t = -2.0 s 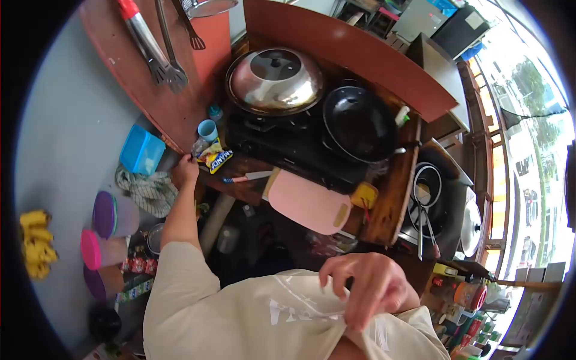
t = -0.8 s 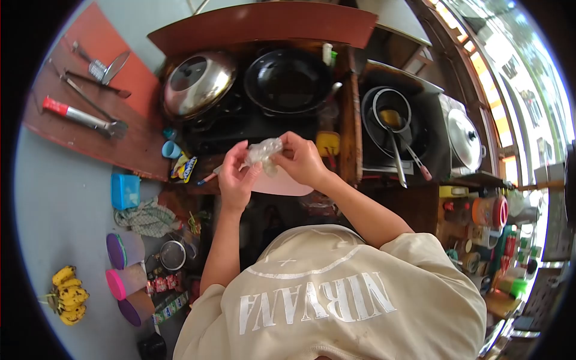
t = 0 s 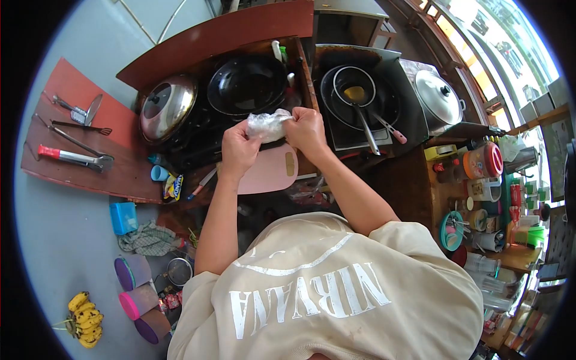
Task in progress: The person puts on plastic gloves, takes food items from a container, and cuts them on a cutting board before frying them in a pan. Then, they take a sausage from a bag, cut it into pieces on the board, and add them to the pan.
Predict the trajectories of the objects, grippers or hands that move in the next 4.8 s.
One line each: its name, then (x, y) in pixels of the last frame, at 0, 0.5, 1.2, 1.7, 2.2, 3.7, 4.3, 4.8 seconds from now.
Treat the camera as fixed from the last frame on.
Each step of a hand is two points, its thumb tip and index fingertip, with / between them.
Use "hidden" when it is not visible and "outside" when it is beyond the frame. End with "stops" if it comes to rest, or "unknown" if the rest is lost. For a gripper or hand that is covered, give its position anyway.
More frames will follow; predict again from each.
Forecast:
left hand: (260, 137)/(262, 127) (204, 115)/(200, 118) (232, 119)/(226, 113) (247, 144)/(246, 144) (248, 140)/(246, 138) (223, 119)/(216, 104) (227, 181)/(224, 177) (219, 231)/(210, 231)
right hand: (284, 119)/(293, 128) (222, 134)/(235, 144) (255, 114)/(258, 117) (290, 104)/(263, 103) (263, 105)/(242, 100) (235, 124)/(243, 120) (265, 148)/(267, 144) (234, 214)/(232, 206)

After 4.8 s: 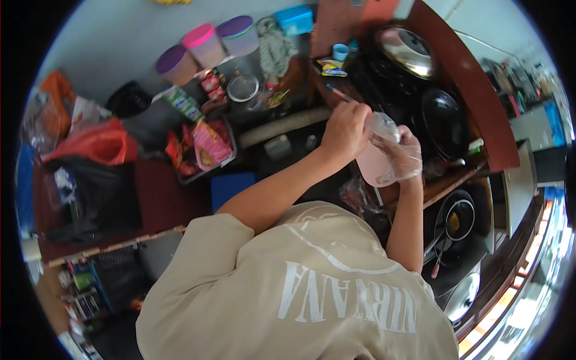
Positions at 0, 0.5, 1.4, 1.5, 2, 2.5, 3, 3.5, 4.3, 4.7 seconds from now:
left hand: (368, 125)/(370, 116) (350, 105)/(358, 113) (339, 68)/(354, 71) (330, 56)/(362, 65) (367, 65)/(406, 93) (411, 120)/(431, 137) (418, 120)/(431, 118) (418, 105)/(425, 96) (406, 98)/(423, 116) (416, 121)/(432, 128)
right hand: (383, 138)/(389, 135) (363, 110)/(354, 111) (343, 88)/(332, 93) (349, 93)/(340, 98) (411, 122)/(405, 114) (437, 155)/(428, 155) (413, 167)/(424, 167) (394, 160)/(397, 157) (457, 152)/(439, 160) (462, 159)/(446, 165)

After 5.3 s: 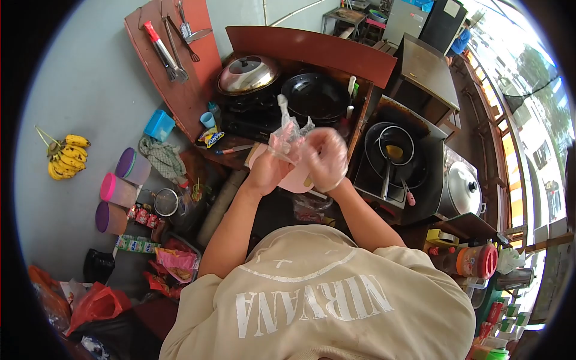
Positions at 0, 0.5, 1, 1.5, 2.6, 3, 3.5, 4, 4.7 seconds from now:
dark brown dried plant clump: hidden hidden hidden hidden hidden (144, 277) (169, 278) (158, 287) (108, 207)
left hand: (281, 138)/(290, 125) (276, 137)/(300, 133) (263, 134)/(293, 127) (259, 141)/(271, 122) (100, 206)/(100, 179) (143, 261)/(143, 258) (174, 275)/(174, 283) (159, 286)/(164, 289) (102, 227)/(96, 219)
right hand: (308, 141)/(310, 136) (292, 165)/(292, 159) (282, 171)/(284, 168) (261, 176)/(264, 170) (138, 186)/(136, 185) (175, 233)/(176, 229) (207, 219)/(211, 214) (205, 223)/(207, 217) (102, 179)/(97, 202)

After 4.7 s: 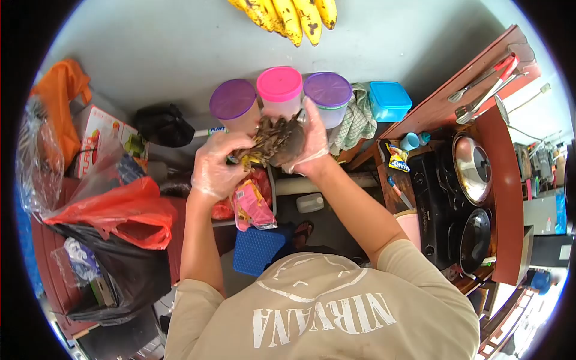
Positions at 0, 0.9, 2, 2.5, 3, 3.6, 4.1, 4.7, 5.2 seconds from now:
dark brown dried plant clump: (277, 140) (277, 75) (282, 78) stops
pink food packet: (252, 205) (252, 205) (242, 206) (238, 246) (260, 248) (263, 244) stops
nearly empty clear packet with red trim: hidden hidden hidden hidden hidden hidden (242, 191) (269, 206) (318, 219)
left hand: (242, 156)/(245, 140) (248, 83)/(253, 65) (227, 213)/(228, 212) (223, 253)/(226, 251) (254, 253)/(251, 256) (255, 187)/(247, 188) (244, 199)/(241, 202) (269, 222)/(266, 219) (298, 220)/(296, 214)
right hand: (309, 98)/(264, 109) (303, 61)/(307, 58) (315, 218)/(317, 217) (328, 253)/(329, 249) (336, 253)/(339, 247) (335, 245)/(339, 242) (284, 225)/(283, 222) (283, 214)/(276, 213) (327, 234)/(317, 217)

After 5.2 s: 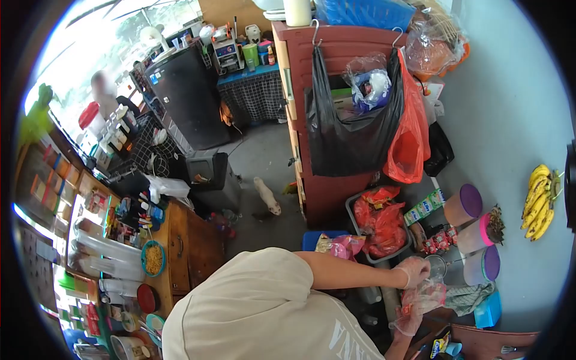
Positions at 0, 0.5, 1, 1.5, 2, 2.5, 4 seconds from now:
nearly empty clear packet with red trim: (425, 295) (420, 319) outside outside outside outside (304, 353)
left hand: (425, 280)/(425, 278) (413, 315)/(421, 308) outside outside outside outside (315, 359)/outside
right hand: (417, 306)/(419, 295) (404, 321)/(415, 313) outside outside outside outside (307, 359)/(309, 359)

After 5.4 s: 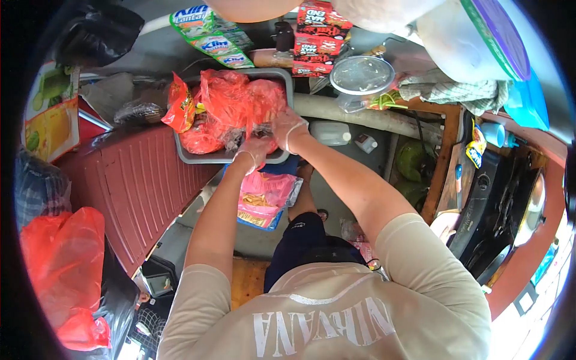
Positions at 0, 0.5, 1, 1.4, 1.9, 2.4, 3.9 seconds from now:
full red-trimmed packet of pale sausages: hidden hidden (238, 133) (407, 243) (433, 278) (445, 270) (440, 281)
knife with blue and pink handle: (459, 184) (459, 184) (459, 184) (459, 184) (456, 189) (449, 242) (455, 188)
left hand: (270, 152)/(272, 138) (280, 134)/(271, 133) (237, 141)/(232, 139) (402, 249)/(406, 232) (466, 204)/(469, 199) (454, 260)/(453, 252) (463, 199)/(469, 199)
right hand: (282, 134)/(280, 129) (300, 140)/(297, 139) (320, 174)/(315, 157) (407, 266)/(404, 242) (434, 282)/(431, 274) (448, 278)/(443, 268) (444, 290)/(441, 284)

